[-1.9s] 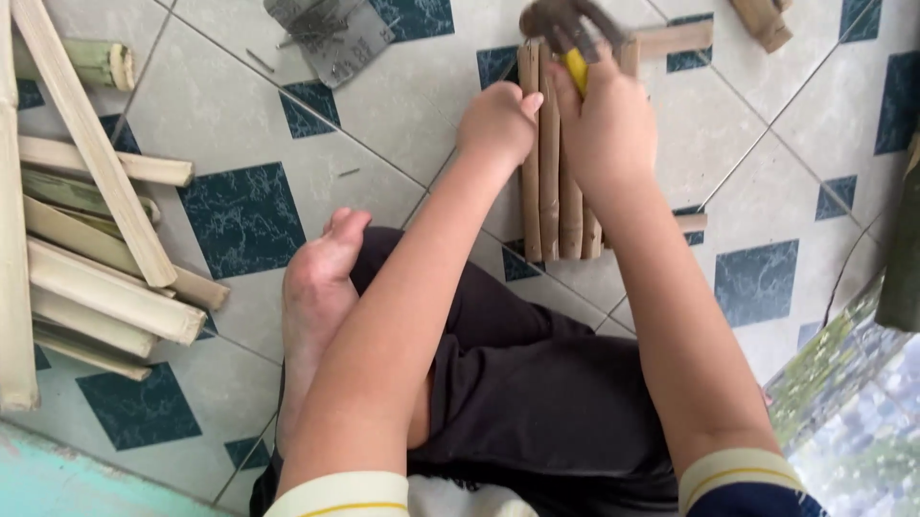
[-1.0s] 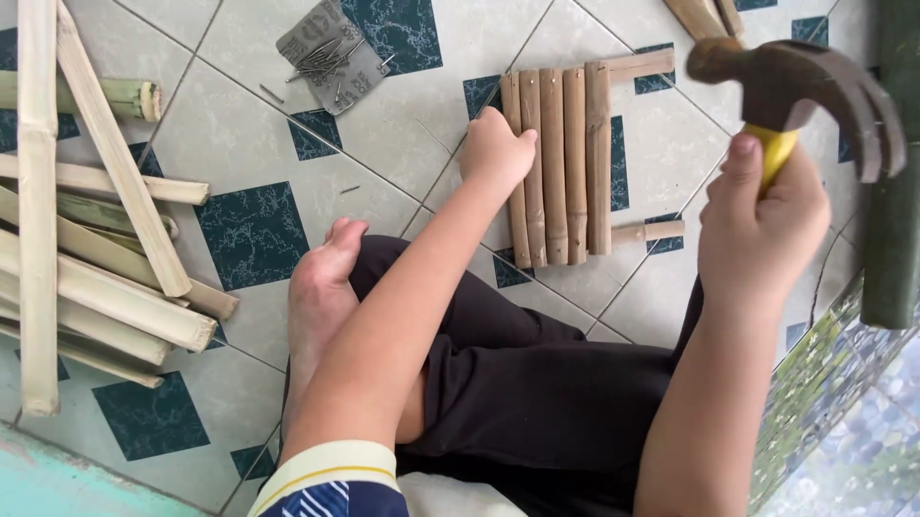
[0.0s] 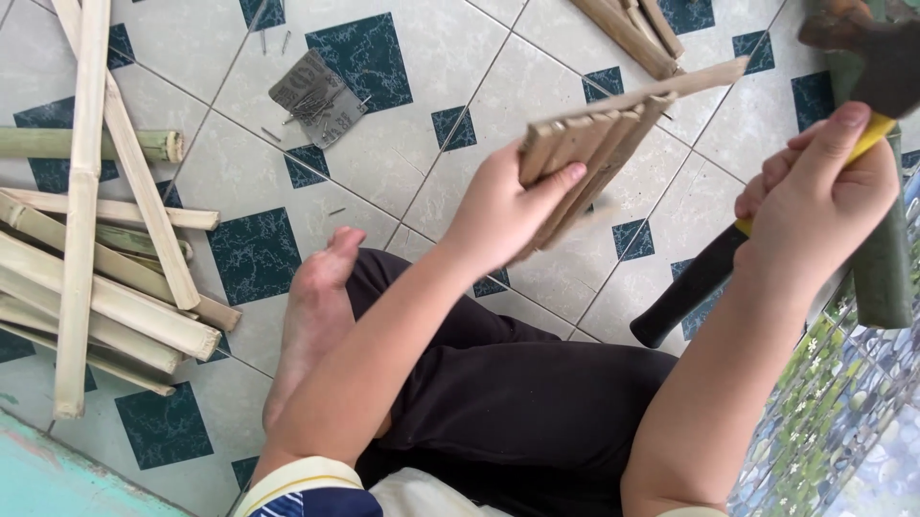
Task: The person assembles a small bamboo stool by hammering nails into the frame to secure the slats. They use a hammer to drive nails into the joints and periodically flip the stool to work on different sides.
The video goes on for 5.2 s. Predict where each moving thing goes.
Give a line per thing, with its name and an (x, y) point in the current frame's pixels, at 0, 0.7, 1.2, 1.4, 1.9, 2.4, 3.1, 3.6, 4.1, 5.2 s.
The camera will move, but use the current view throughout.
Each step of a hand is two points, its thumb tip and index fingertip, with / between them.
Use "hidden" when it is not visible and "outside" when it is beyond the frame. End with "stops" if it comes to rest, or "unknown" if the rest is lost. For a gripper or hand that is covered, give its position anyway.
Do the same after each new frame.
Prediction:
claw hammer with yellow and black handle: (871, 135) (883, 147) (878, 153) (884, 153) (879, 166) (885, 159) (825, 152) (619, 139) (591, 124) (597, 120)
slatted bamboo stool panel: (589, 158) (590, 157) (622, 159) (629, 162) (655, 174) (595, 128) (532, 165) (500, 196) stops
short bamboo slat: (615, 161) (601, 106) (638, 97) (652, 94) (682, 115) (680, 108) (572, 169) (538, 196) (536, 197) (535, 188)
left hand: (579, 170)/(577, 168) (627, 221)/(659, 171) (646, 243)/(673, 210) (652, 251)/(677, 219) (662, 284)/(676, 236) (564, 168)/(556, 166) (535, 112)/(524, 85) (502, 138)/(442, 111) (555, 147)/(515, 82) (544, 136)/(509, 79)
right hand: (863, 110)/(806, 147) (884, 120)/(817, 160) (872, 129)/(811, 157) (873, 130)/(814, 159) (823, 155)/(813, 164) (882, 130)/(821, 169) (811, 130)/(780, 164) (602, 136)/(616, 165) (575, 122)/(589, 144) (580, 120)/(596, 151)

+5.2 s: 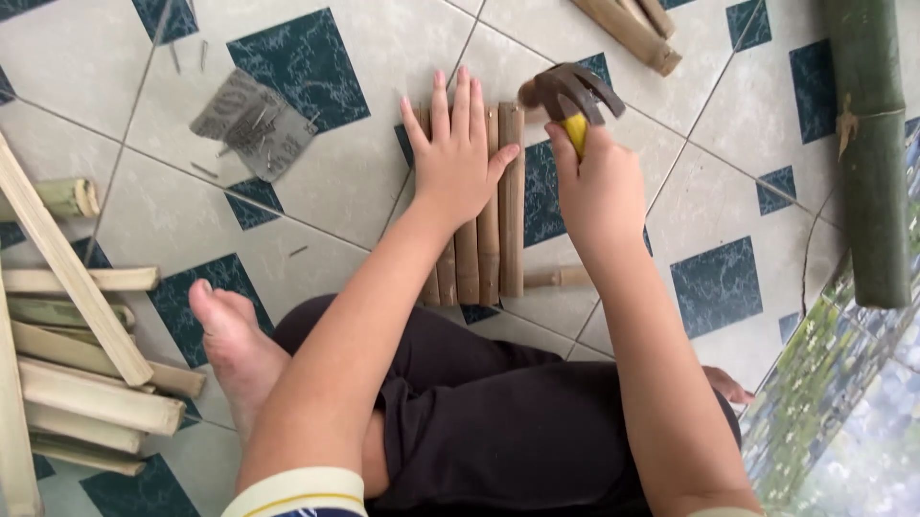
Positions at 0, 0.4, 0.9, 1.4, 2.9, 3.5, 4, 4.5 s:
claw hammer with yellow and black handle: (576, 131) (556, 147) (565, 136) (553, 144) (560, 139) (603, 131) (667, 129) (695, 117)
slatted bamboo stool panel: (474, 213) (475, 225) (476, 216) (474, 216) (466, 224) (461, 222) (436, 210) (483, 184)
short bamboo slat: (512, 201) (513, 211) (513, 202) (510, 205) (502, 210) (500, 212) (476, 194) (515, 185)
left hand: (518, 142)/(474, 79) (518, 151)/(475, 87) (522, 143)/(474, 81) (518, 146)/(472, 85) (513, 149)/(504, 99) (518, 157)/(489, 103) (466, 140)/(437, 110) (542, 182)/(505, 157)
right hand: (556, 132)/(576, 164) (538, 146)/(563, 170) (546, 138)/(563, 162) (536, 144)/(560, 176) (544, 137)/(555, 154) (582, 122)/(589, 155) (645, 115)/(647, 150) (671, 107)/(666, 149)

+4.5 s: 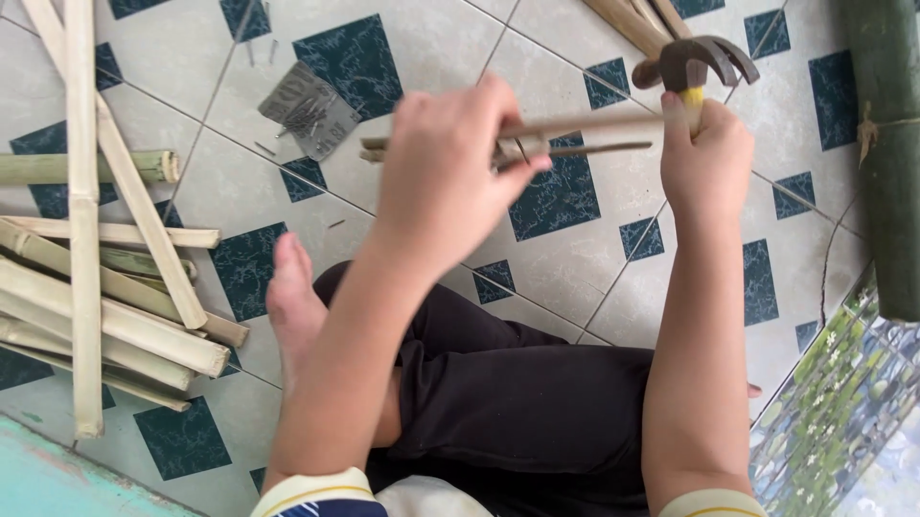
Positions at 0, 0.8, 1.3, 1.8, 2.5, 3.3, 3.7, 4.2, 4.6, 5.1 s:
claw hammer with yellow and black handle: (693, 103) (677, 123) (685, 137) (689, 158) (658, 185) stops
slatted bamboo stool panel: (496, 148) (504, 153) (508, 141) (476, 132) (523, 142) (529, 141) (520, 143) (526, 140) (508, 115) (507, 98)
short bamboo slat: (523, 149) (551, 168) (539, 142) (512, 129) (552, 153) (576, 161) (586, 171) (670, 265) (607, 228) (598, 197)
left hand: (547, 150)/(514, 122) (524, 208)/(530, 188) (552, 174)/(507, 144) (499, 135)/(444, 122) (504, 142)/(525, 97) (514, 143)/(540, 110) (516, 150)/(544, 110) (527, 150)/(549, 125) (516, 131)/(537, 100) (519, 123)/(538, 97)
right hand: (675, 99)/(671, 138) (656, 111)/(659, 149) (671, 148)/(688, 148) (681, 184)/(693, 170) (527, 163)/(546, 144) (532, 165)/(572, 183) (545, 169)/(592, 182) (585, 181)/(613, 202) (568, 171)/(576, 141) (558, 164)/(566, 134)

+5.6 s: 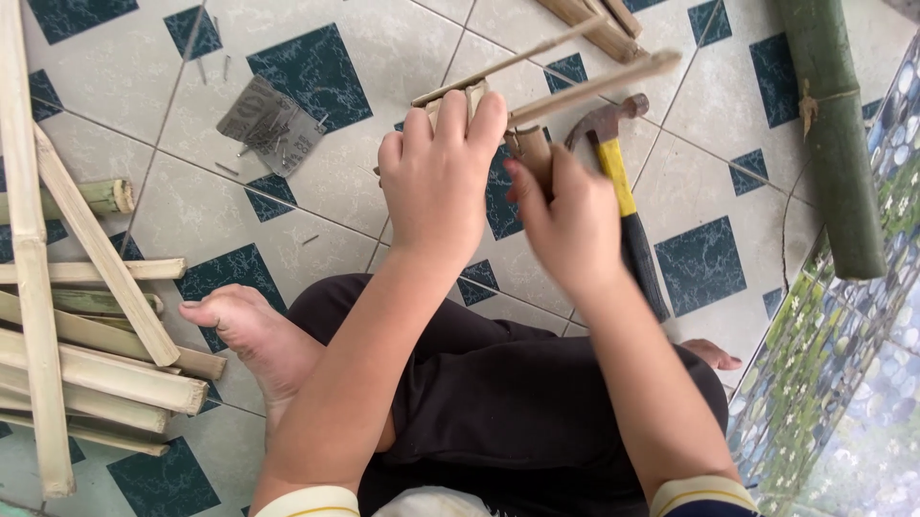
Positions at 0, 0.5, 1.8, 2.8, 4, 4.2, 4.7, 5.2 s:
slatted bamboo stool panel: (460, 112) (444, 111) (443, 103) (448, 92) (456, 81) (456, 86) (471, 101) (493, 99)
short bamboo slat: (553, 187) (544, 191) (543, 197) (522, 229) (544, 179) (550, 184) (546, 181) (607, 198)
left hand: (468, 133)/(482, 97) (464, 123)/(473, 97) (486, 108)/(485, 98) (472, 109)/(487, 94) (492, 108)/(487, 81) (476, 111)/(481, 95) (503, 139)/(513, 116) (504, 136)/(516, 119)
right hand: (513, 167)/(529, 175) (503, 174)/(508, 163) (519, 174)/(528, 155) (506, 186)/(519, 175) (522, 158)/(533, 144) (524, 170)/(533, 146) (519, 171)/(528, 169) (547, 159)/(549, 159)

